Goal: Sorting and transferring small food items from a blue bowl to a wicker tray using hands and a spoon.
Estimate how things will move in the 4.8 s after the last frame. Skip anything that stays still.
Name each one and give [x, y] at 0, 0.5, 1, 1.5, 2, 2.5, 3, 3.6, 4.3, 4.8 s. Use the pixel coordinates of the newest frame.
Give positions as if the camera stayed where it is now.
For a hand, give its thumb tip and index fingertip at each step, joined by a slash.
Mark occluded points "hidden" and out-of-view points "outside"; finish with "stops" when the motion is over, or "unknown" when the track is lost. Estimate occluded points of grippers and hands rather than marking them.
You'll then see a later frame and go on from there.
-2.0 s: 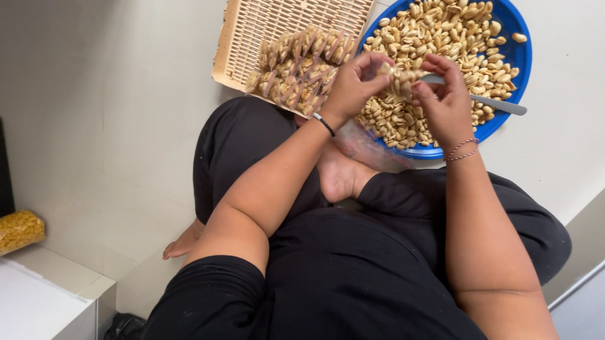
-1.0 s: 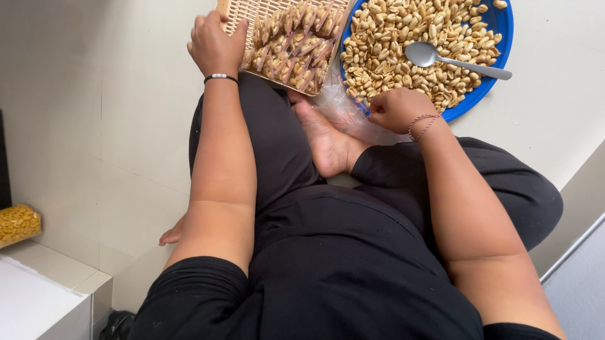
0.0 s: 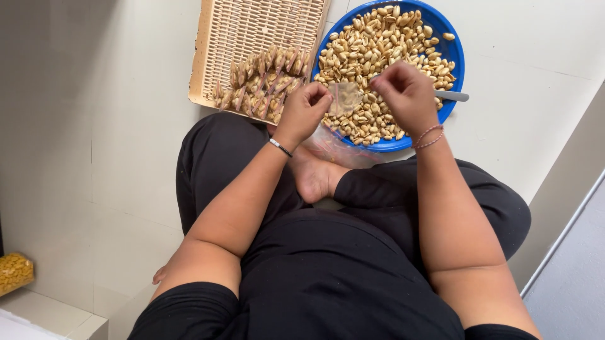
metal spoon: [439, 93] [439, 93] [439, 93] [439, 93] [439, 93] [439, 93] [439, 93] [407, 65] [469, 40] [402, 69]
small clear plastic zip bag: [344, 98] [347, 101] [346, 100] [347, 98] [344, 95] [343, 94] [342, 85] [342, 87] [341, 80] [339, 82]
left hand: [330, 100]/[332, 102] [348, 96]/[346, 101] [339, 102]/[328, 106] [337, 109]/[353, 91] [352, 104]/[353, 74] [352, 102]/[350, 74] [351, 99]/[348, 68] [350, 102]/[347, 69] [349, 97]/[345, 63] [352, 97]/[343, 63]
right hand: [372, 82]/[378, 82] [350, 103]/[353, 99] [354, 103]/[359, 105] [356, 109]/[353, 111] [363, 95]/[354, 82] [351, 99]/[353, 97] [479, 62]/[494, 50] [442, 57]/[432, 57] [496, 41]/[485, 46] [430, 75]/[421, 78]

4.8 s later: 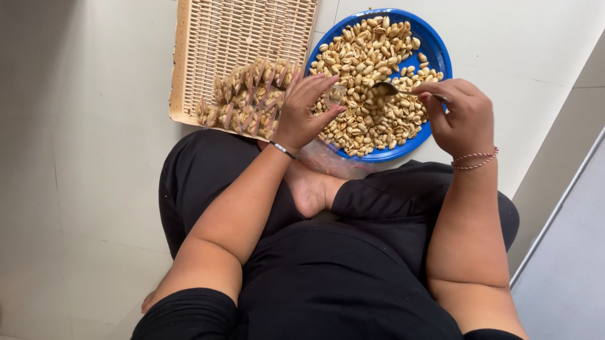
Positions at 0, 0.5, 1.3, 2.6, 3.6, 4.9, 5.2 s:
metal spoon: [409, 93] [417, 129] [425, 109] [416, 93] [413, 97] [392, 122] [400, 120]
small clear plastic zip bag: [335, 95] [333, 95] [334, 100] [336, 105] [338, 105] [348, 111] [346, 112]
left hand: [348, 110]/[338, 77] [343, 108]/[337, 77] [342, 113]/[338, 82] [350, 117]/[343, 86] [342, 118]/[342, 86] [350, 125]/[348, 98] [347, 121]/[349, 95]
right hand: [427, 90]/[418, 93] [444, 120]/[433, 115] [447, 109]/[436, 105] [450, 83]/[431, 85] [455, 79]/[436, 86] [412, 112]/[404, 115] [421, 110]/[421, 111]

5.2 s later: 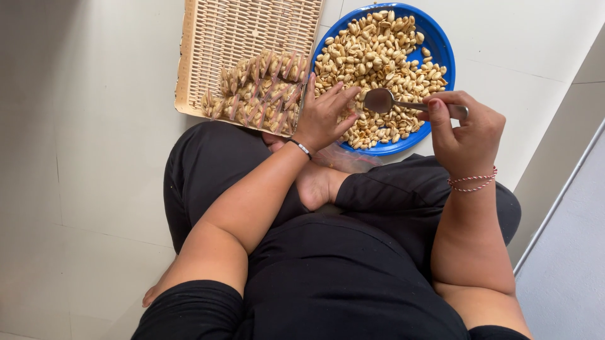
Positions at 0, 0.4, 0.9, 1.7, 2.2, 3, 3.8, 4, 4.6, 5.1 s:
metal spoon: [414, 106] [412, 111] [404, 116] [426, 92] [431, 87] [440, 82] [392, 108] [399, 111] [372, 119] [367, 121]
left hand: [354, 113]/[357, 87] [357, 117]/[354, 75] [360, 115]/[359, 88] [365, 120]/[361, 86] [348, 115]/[352, 87] [350, 108]/[349, 80] [350, 114]/[353, 88] [351, 115]/[353, 87] [350, 113]/[351, 90] [349, 113]/[350, 92]
right hand: [432, 98]/[432, 99] [429, 105]/[428, 105] [424, 116]/[413, 115] [451, 84]/[437, 87] [461, 71]/[447, 78] [483, 67]/[464, 70] [405, 105]/[400, 104] [416, 111]/[409, 108] [389, 124]/[382, 121] [382, 122]/[377, 122]

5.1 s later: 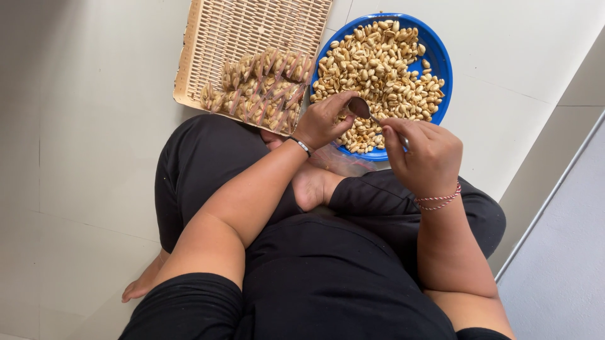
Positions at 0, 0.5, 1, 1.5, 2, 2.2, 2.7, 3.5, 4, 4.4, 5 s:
metal spoon: [378, 122] [397, 120] [415, 95] [438, 95] [422, 101] [444, 94] [405, 111] [431, 104] stops
small clear plastic zip bag: [346, 111] [349, 107] [350, 99] [349, 102] [346, 103] [345, 101] [347, 103] [362, 105] [366, 101] [363, 105] [360, 111]
left hand: [351, 116]/[355, 94] [353, 115]/[356, 90] [350, 110]/[351, 82] [352, 111]/[353, 83] [350, 110]/[352, 82] [347, 111]/[348, 82] [342, 102]/[356, 88] [353, 119]/[354, 106] [352, 112]/[359, 102] [362, 115]/[363, 98] [360, 115]/[360, 101]
right hand: [391, 124]/[386, 124] [415, 124]/[409, 127] [442, 82]/[431, 88] [486, 87]/[471, 88] [463, 91]/[452, 93] [490, 85]/[472, 88] [427, 109]/[445, 109] [370, 111]/[373, 109] [379, 106]/[378, 108] [377, 104]/[375, 107] [372, 108]/[369, 107]

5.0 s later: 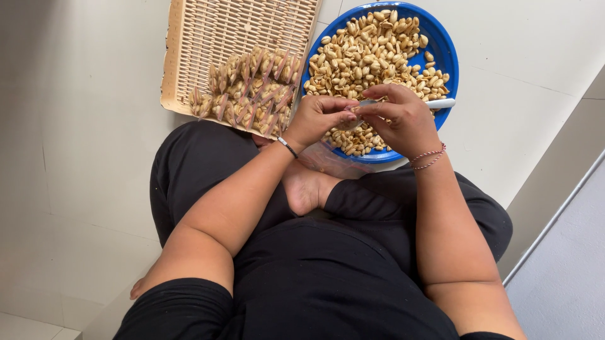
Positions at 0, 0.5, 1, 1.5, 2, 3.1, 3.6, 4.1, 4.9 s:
small clear plastic zip bag: [354, 114] [353, 111] [348, 108] [350, 112] [347, 113] [353, 111] [353, 111] [362, 102] [353, 105]
left hand: [355, 118]/[354, 103] [353, 113]/[352, 93] [347, 110]/[343, 96] [350, 110]/[346, 94] [349, 105]/[346, 95] [354, 109]/[354, 101] [350, 108]/[351, 104] [364, 127]/[355, 99] [357, 111]/[353, 93]
right hand: [365, 112]/[361, 112] [361, 114]/[367, 107] [358, 116]/[358, 107] [355, 114]/[364, 94] [358, 116]/[363, 103] [366, 114]/[369, 111] [361, 114]/[364, 111] [368, 106]/[370, 107] [354, 120]/[360, 106]

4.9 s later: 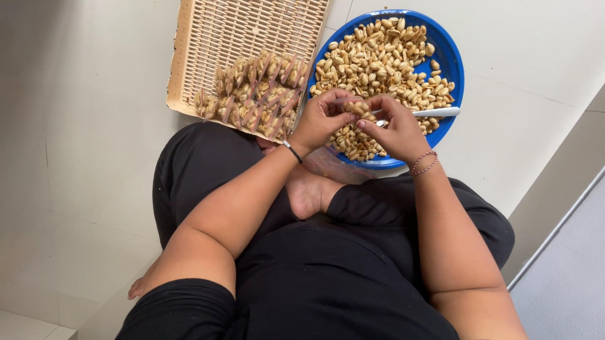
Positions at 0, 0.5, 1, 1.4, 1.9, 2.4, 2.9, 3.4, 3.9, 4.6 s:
small clear plastic zip bag: [358, 110] [359, 111] [366, 107] [360, 109] [357, 101] [197, 59] [222, 77] hidden hidden hidden
small empty clear plastic bag: hidden hidden hidden hidden hidden hidden hidden hidden [370, 105] [358, 110]
left hand: [362, 115]/[359, 97] [361, 111]/[361, 104] [358, 107]/[351, 93] [357, 115]/[351, 84] [358, 112]/[355, 97] [194, 65]/[189, 48] [210, 64]/[204, 70] [246, 59]/[232, 43] [360, 116]/[357, 113] [354, 117]/[343, 121]
right hand: [359, 125]/[366, 111] [361, 121]/[366, 114] [364, 123]/[374, 111] [370, 123]/[368, 94] [371, 118]/[373, 92] [374, 113]/[372, 98] [364, 129]/[363, 124] [347, 153]/[347, 152] [370, 116]/[378, 115] [366, 113]/[378, 111]

